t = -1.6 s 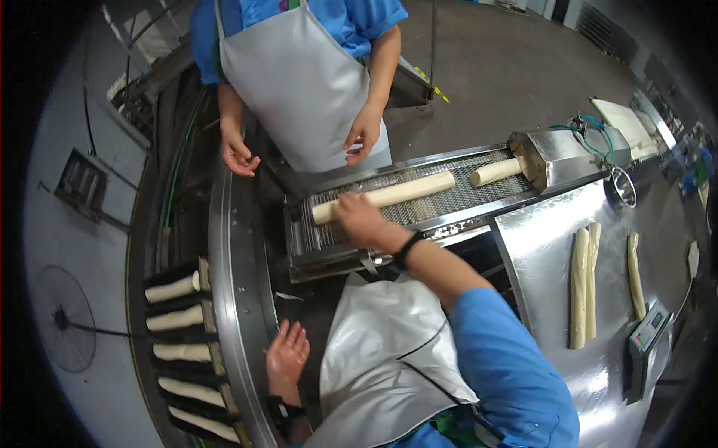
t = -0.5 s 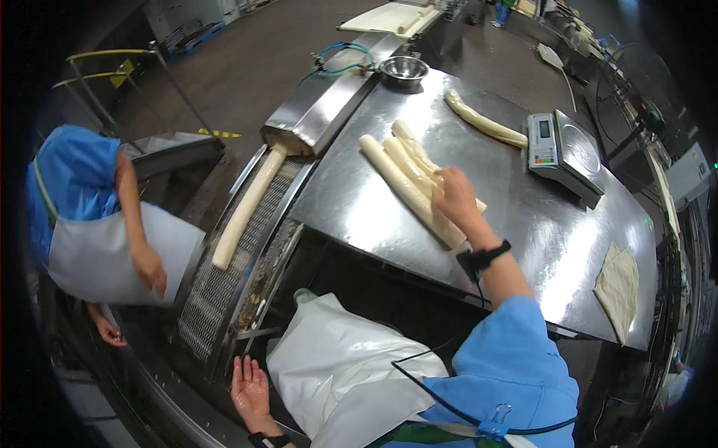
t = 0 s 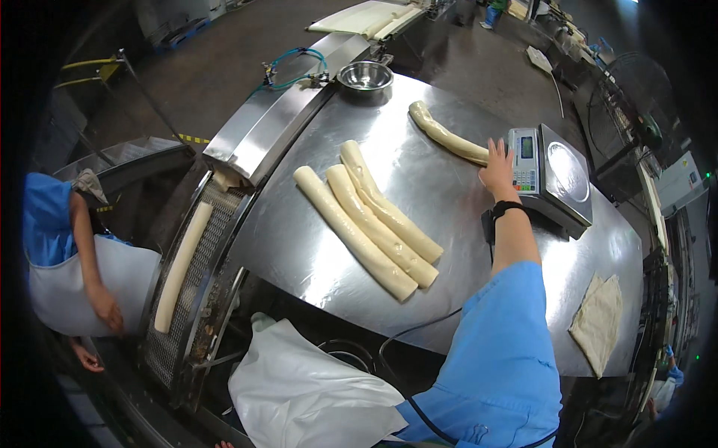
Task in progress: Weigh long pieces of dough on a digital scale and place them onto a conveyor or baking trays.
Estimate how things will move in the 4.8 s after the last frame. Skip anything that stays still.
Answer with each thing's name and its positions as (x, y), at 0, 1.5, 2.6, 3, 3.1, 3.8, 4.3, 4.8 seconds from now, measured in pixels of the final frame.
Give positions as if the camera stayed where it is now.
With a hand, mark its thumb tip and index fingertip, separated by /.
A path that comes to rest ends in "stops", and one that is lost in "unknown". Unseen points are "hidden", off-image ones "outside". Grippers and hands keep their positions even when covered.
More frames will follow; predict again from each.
long dough log: hidden (190, 236) (444, 150) (564, 204) (557, 206) (556, 214) (542, 198) (393, 194)
left hand: outside/(217, 444) (198, 403)/(199, 392) (208, 412)/(210, 403) (202, 394)/(206, 383) (201, 395)/(205, 385) (201, 401)/(204, 391) (201, 402)/(203, 393) (176, 301)/(168, 286)
right hand: (484, 167)/(488, 149) (346, 241)/(337, 215) (465, 167)/(475, 148) (547, 223)/(559, 209) (556, 232)/(575, 214) (588, 235)/(600, 224) (527, 194)/(540, 195) (416, 223)/(427, 204)

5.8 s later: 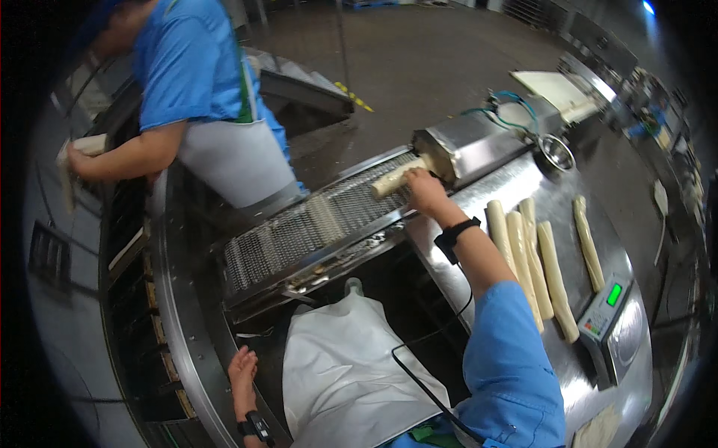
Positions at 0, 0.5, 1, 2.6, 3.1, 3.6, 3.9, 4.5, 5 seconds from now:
long dough log: (505, 252) (505, 252) (505, 252) (505, 252) (505, 252) (491, 257) (352, 281) (151, 402) (169, 402)
long dough log: (404, 176) (409, 201) (642, 273) (627, 352) (528, 247) (511, 243) (363, 252) (159, 370) (159, 370)
left hand: (253, 357)/(246, 348) (254, 383)/(251, 376) (280, 340)/(278, 331) (291, 329)/(290, 320) (279, 343)/(277, 335) (164, 384)/(159, 379) (160, 401)/(158, 394) (156, 399)/(161, 400) (184, 401)/(174, 400)
right hand: (417, 192)/(409, 175) (421, 195)/(421, 189) (639, 272)/(645, 267) (617, 320)/(620, 325) (521, 260)/(531, 242) (489, 306)/(506, 287) (374, 277)/(360, 246) (202, 308)/(180, 284) (471, 190)/(479, 164)

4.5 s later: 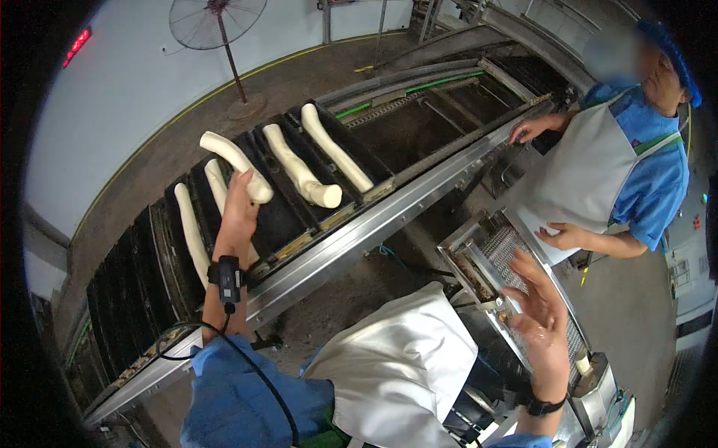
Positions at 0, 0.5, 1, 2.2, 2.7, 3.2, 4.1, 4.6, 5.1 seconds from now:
long dough log: (237, 164) (254, 189) hidden hidden hidden hidden hidden hidden hidden
long dough log: hidden hidden hidden (589, 381) (587, 382) (577, 398) stops
long dough log: hidden hidden (577, 406) (586, 395) (580, 411) (574, 413) stops
long dough log: hidden hidden hidden hidden (599, 330) (597, 322) (557, 398) outside outside
left hand: (246, 170)/(244, 170) (259, 208)/(251, 187) (444, 163)/(447, 152) (482, 203)/(485, 197) (464, 176)/(475, 168) (463, 175)/(471, 167) (463, 174)/(472, 164) (451, 168)/(461, 163) (466, 176)/(474, 168)
right hand: (514, 328)/(521, 271) (560, 430)/(579, 426) (556, 416)/(576, 425) (571, 401)/(582, 401) (568, 400)/(585, 395) (586, 307)/(597, 290) (545, 414)/(548, 420) outside outside

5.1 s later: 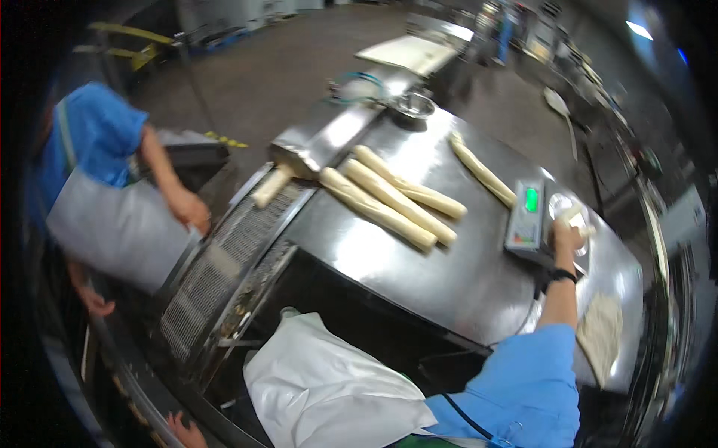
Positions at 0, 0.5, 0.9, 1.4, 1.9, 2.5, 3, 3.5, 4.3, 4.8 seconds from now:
long dough log: (376, 209) (376, 209) (376, 209) (376, 209) (376, 209) (360, 221) (117, 366) (130, 435) outside outside
long dough log: (399, 203) (399, 203) (399, 203) (399, 203) (399, 203) (399, 203) (399, 203) (399, 203) (165, 318) outside
long dough log: (568, 218) (569, 224) (573, 226) (553, 207) (388, 194) (369, 211) (146, 301) (132, 410) outside outside
left hand: (191, 421)/(181, 412) (199, 409)/(190, 399) (203, 404)/(196, 395) (213, 431)/(203, 421) (220, 436)/(212, 428) (213, 415)/(206, 409) (155, 408)/(146, 404) (137, 427)/(142, 433) (154, 443)/outside outside
right hand: (561, 217)/(575, 224) (590, 229)/(601, 235) (589, 242)/(599, 247) (545, 207)/(553, 205) (381, 215)/(388, 185) (380, 253)/(391, 235) (104, 339)/(114, 325) (235, 246)/(223, 223) (194, 300)/(199, 301) (167, 408)/(156, 407)

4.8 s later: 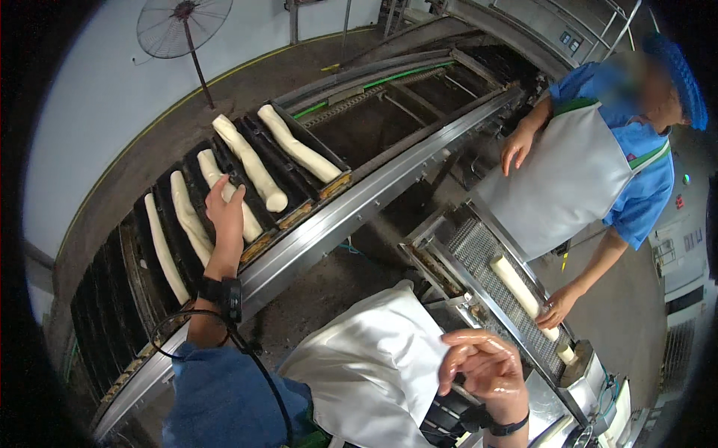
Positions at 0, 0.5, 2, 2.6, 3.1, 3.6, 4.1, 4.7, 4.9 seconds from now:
long dough log: (249, 161) (229, 189) hidden hidden hidden hidden hidden hidden hidden
long dough log: (228, 194) (195, 206) hidden hidden hidden hidden hidden hidden hidden
long dough log: (567, 354) (567, 354) (561, 308) (556, 364) (542, 429) (551, 429) stops
long dough log: hidden hidden hidden (597, 343) (597, 343) (597, 343) (578, 331) (547, 424) (541, 420)
left hand: (242, 183)/(230, 173) (234, 173)/(227, 175) (377, 204)/(388, 193) (377, 204)/(388, 193) (369, 195)/(380, 186) stops
right hand: (469, 386)/(448, 335) (533, 427)/(545, 423) (522, 313)/(533, 293) (545, 401)/(546, 405) (509, 440)/(525, 438) (538, 371)/(553, 358) (519, 316)/(529, 311) (502, 447)/(518, 445) (514, 430)/(523, 426)

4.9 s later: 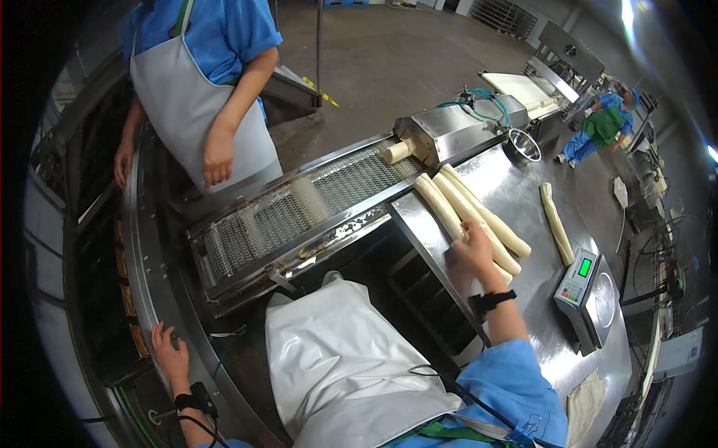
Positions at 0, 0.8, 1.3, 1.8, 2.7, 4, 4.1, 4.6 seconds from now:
long dough log: (485, 212) (485, 212) (485, 212) (481, 217) (100, 181) (104, 229) stops
long dough log: (477, 223) (477, 223) (477, 223) (465, 222) (99, 195) (99, 267) stops
long dough log: (455, 225) (471, 228) (464, 233) (458, 236) (102, 205) (112, 303) (112, 303) (104, 305)
long dough log: (398, 151) (398, 151) (398, 151) (398, 151) (398, 151) (71, 201) (80, 201) (80, 201)
long dough log: hidden hidden hidden hidden (210, 203) (210, 203) (210, 203) (257, 101)
left hand: (177, 344)/(170, 333) (181, 342)/(174, 331) (178, 344)/(172, 333) (178, 344)/(173, 333) (177, 306)/(175, 298) (160, 244)/(160, 239) (158, 235)/(158, 229) (114, 280)/(111, 286)
right hand: (461, 240)/(463, 227) (484, 240)/(508, 222) (475, 289)/(493, 261) (475, 287)/(481, 261) (85, 144)/(86, 138) (129, 115)/(128, 105) (209, 127)/(204, 117) (269, 139)/(266, 125)

